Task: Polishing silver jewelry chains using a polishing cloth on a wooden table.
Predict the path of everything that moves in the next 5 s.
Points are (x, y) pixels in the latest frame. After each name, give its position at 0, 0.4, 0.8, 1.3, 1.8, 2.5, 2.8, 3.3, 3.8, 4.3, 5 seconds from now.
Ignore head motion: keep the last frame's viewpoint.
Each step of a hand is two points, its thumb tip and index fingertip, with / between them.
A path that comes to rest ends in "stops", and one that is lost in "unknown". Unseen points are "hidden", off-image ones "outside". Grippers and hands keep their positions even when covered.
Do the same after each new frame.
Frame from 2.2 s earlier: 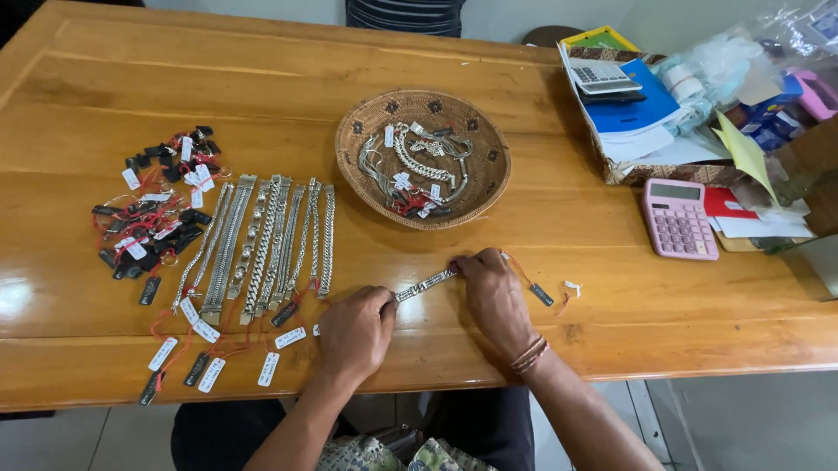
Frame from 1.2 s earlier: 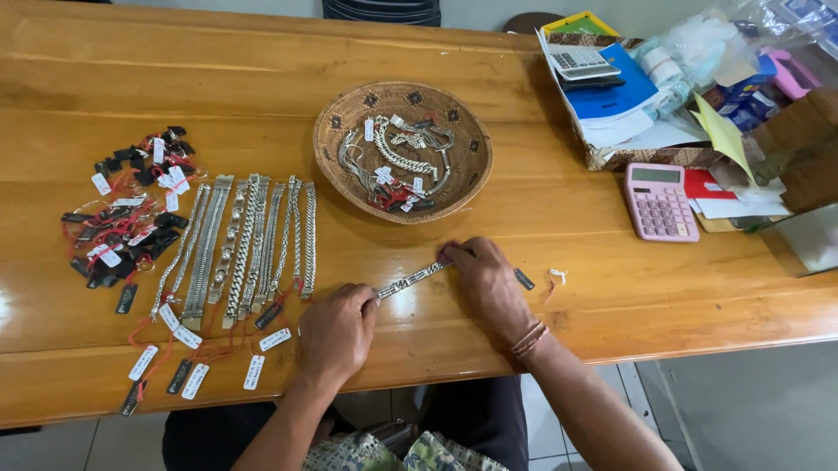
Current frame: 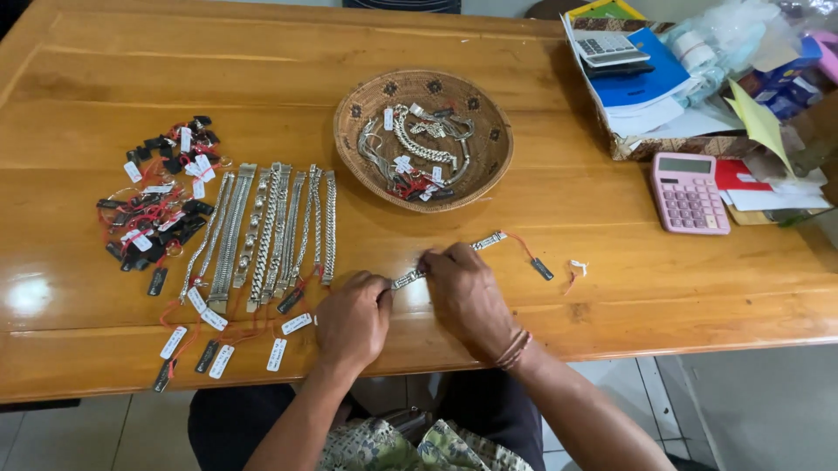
patterned silver link bracelet with black tag: (419, 272) (434, 266) (435, 266) (441, 266) (436, 265) (437, 270) (452, 262) (454, 260) (414, 276) (464, 256) (475, 252)
maroon polishing cloth: hidden (469, 249) (486, 238) hidden hidden (477, 258) (394, 272) (399, 271) (421, 261) (414, 267) (421, 266)
left hand: (392, 292)/(392, 292) (391, 293)/(388, 296) (387, 292)/(387, 295) (387, 293)/(382, 292) (381, 278)/(380, 272) (371, 286)/(369, 283) (392, 296)/(389, 292) (392, 292)/(389, 294) (394, 291)/(390, 292) (392, 294)/(387, 296) (419, 286)/(412, 290)
right hand: (428, 265)/(421, 265) (473, 246)/(468, 245) (486, 241)/(487, 236) (517, 242)/(502, 238) (494, 251)/(497, 249) (489, 265)/(467, 251) (392, 285)/(388, 283) (400, 278)/(398, 284) (420, 274)/(417, 269) (410, 273)/(402, 273) (422, 273)/(419, 275)

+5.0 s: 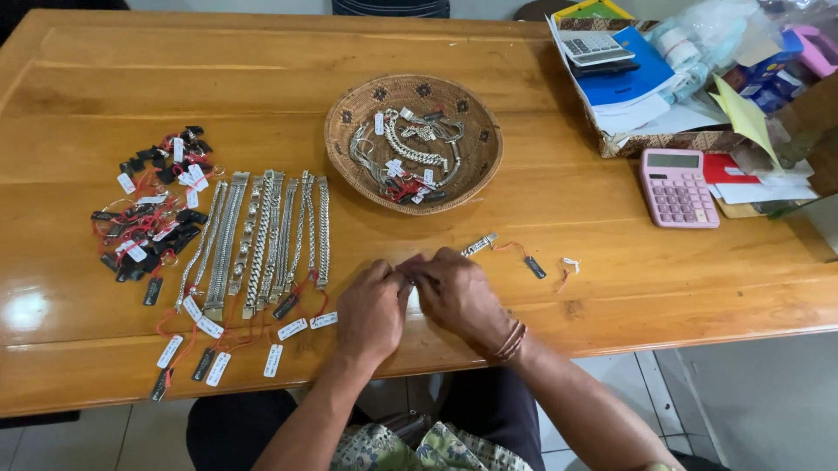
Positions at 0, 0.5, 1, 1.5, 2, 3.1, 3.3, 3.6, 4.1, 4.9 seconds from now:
patterned silver link bracelet with black tag: (466, 251) (432, 268) (441, 267) (438, 267) (451, 258) (405, 287) (446, 260) (407, 282) (421, 271) (449, 255)
maroon polishing cloth: (412, 267) (452, 246) (454, 246) (453, 249) (479, 235) (401, 271) (385, 279) (415, 264) (452, 244) (491, 236)
left hand: (412, 287)/(406, 291) (407, 292)/(398, 288) (419, 289)/(420, 289) (417, 289)/(420, 287) (419, 290)/(418, 289) (389, 306)/(383, 299) (387, 302)/(378, 301) (388, 302)/(381, 307) (387, 300)/(375, 307) (400, 261)/(394, 253)
right hand: (413, 274)/(411, 275) (456, 251)/(454, 245) (454, 253)/(451, 251) (459, 257)/(455, 256) (489, 237)/(486, 235) (404, 278)/(399, 271) (380, 293)/(378, 290) (418, 278)/(416, 272) (463, 251)/(462, 248) unknown

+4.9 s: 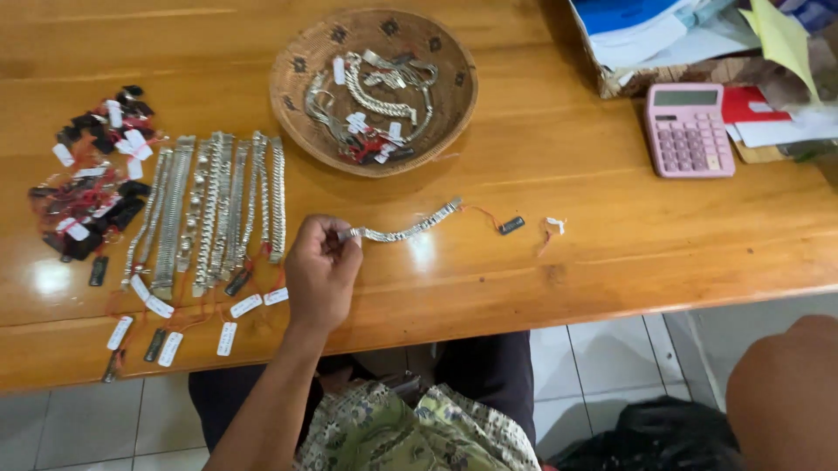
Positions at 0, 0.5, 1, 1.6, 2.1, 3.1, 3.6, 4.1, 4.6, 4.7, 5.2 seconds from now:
patterned silver link bracelet with black tag: (409, 232) (449, 223) (396, 197) (370, 181) (350, 201) (369, 262) (384, 178) (368, 185) (374, 204) (376, 207) (382, 192)
maroon polishing cloth: (448, 211) (481, 205) (420, 186) (449, 209) (403, 207) (389, 163) (391, 143) (384, 159) (393, 163) (393, 171) (399, 167)
left hand: (353, 239)/(347, 231) (435, 213)/(447, 196) (383, 182)/(411, 214) (378, 187)/(396, 169) (381, 198)/(375, 175) (386, 187)/(398, 189) (387, 178)/(389, 200) (385, 179)/(388, 200) (398, 186)/(403, 204) (390, 181)/(393, 197) (404, 191)/(407, 208)

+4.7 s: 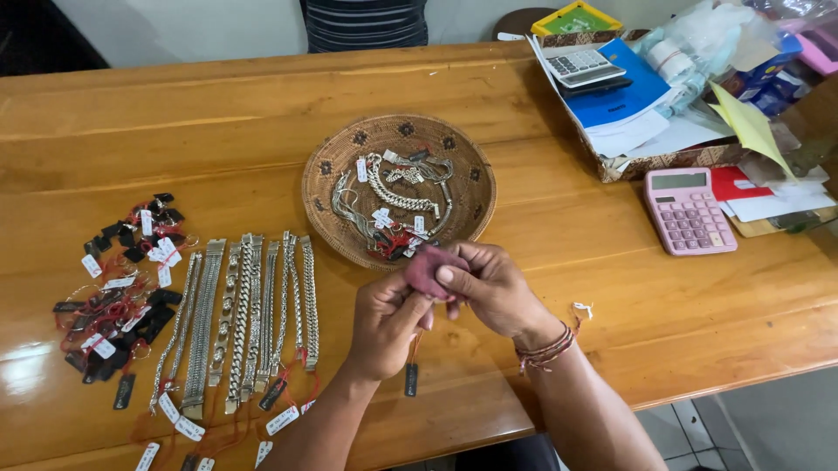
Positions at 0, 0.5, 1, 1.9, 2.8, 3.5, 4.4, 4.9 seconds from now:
patterned silver link bracelet with black tag: (422, 311) (425, 294) (428, 278) (417, 310) (429, 344) hidden (437, 279) (431, 277)
maroon polishing cloth: (432, 271) (436, 264) (470, 229) (429, 268) (434, 259) (426, 261) (446, 250) (443, 261)
left hand: (434, 284)/(438, 300) (446, 292)/(450, 308) (426, 277)/(442, 292) (416, 271)/(430, 291) (420, 275)/(442, 290) (428, 278)/(430, 285) (435, 285)/(431, 275) (423, 279)/(422, 265)
right hand: (438, 269)/(444, 278) (434, 264)/(442, 278) (482, 229)/(469, 248) (427, 271)/(417, 255) (436, 256)/(426, 268) (429, 267)/(422, 256) (455, 237)/(436, 264) (443, 260)/(438, 274)

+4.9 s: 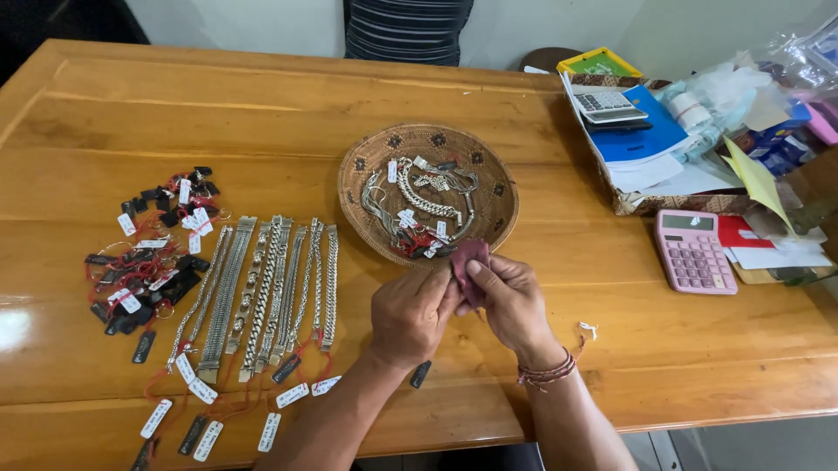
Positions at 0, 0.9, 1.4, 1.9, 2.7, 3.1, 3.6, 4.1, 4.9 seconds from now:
patterned silver link bracelet with black tag: (462, 275) (453, 271) (465, 276) (458, 282) (461, 280) (462, 279) (459, 291) (437, 287) (457, 272)
maroon polishing cloth: (469, 264) (486, 264) (477, 264) (465, 267) (459, 262) (477, 246) (487, 248) (463, 267) (467, 253)
left hand: (456, 275)/(456, 262) (449, 276)/(448, 268) (463, 284)/(464, 276) (465, 281)/(476, 275) (454, 282)/(459, 290) (461, 281)/(473, 295) (474, 286)/(469, 264) (452, 275)/(457, 267) (457, 279)/(458, 273)
right hand: (469, 264)/(463, 276) (497, 236)/(474, 265) (480, 245)/(469, 279) (482, 250)/(461, 269) (462, 264)/(458, 263) (475, 243)/(467, 272) (474, 240)/(470, 266) (463, 269)/(462, 251) (469, 254)/(466, 278)

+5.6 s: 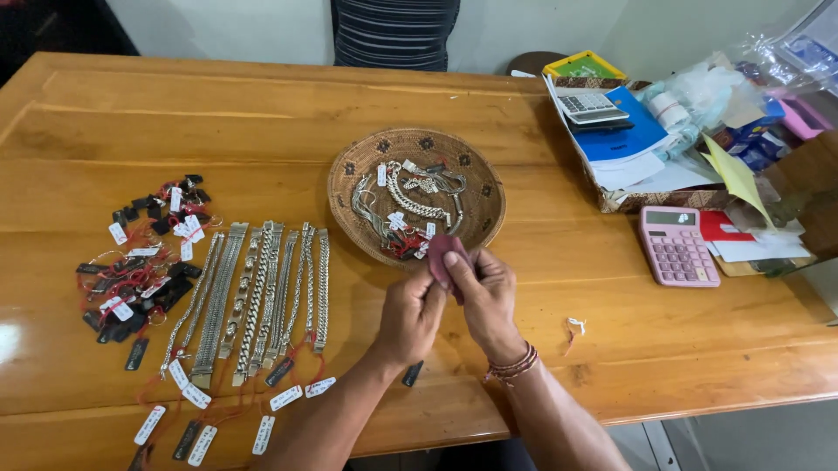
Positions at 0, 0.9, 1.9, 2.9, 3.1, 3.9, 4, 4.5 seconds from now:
patterned silver link bracelet with black tag: hidden (425, 343) (425, 282) (458, 276) (454, 285) (423, 300) (425, 296) (417, 317)
maroon polishing cloth: (445, 255) (450, 234) (472, 242) (472, 239) (463, 246) (437, 267) (448, 263) (437, 288)
left hand: (452, 273)/(459, 292) (442, 253)/(456, 271) (415, 257)/(437, 270) (454, 287)/(462, 256) (454, 287)/(461, 258) (429, 258)/(435, 253) (426, 254)/(429, 247) (418, 251)/(421, 252)
right hand: (449, 256)/(452, 278) (444, 241)/(448, 253) (482, 226)/(462, 251) (467, 241)/(464, 275) (453, 244)/(456, 278) (442, 261)/(439, 262) (468, 252)/(457, 261) (445, 276)/(440, 269)

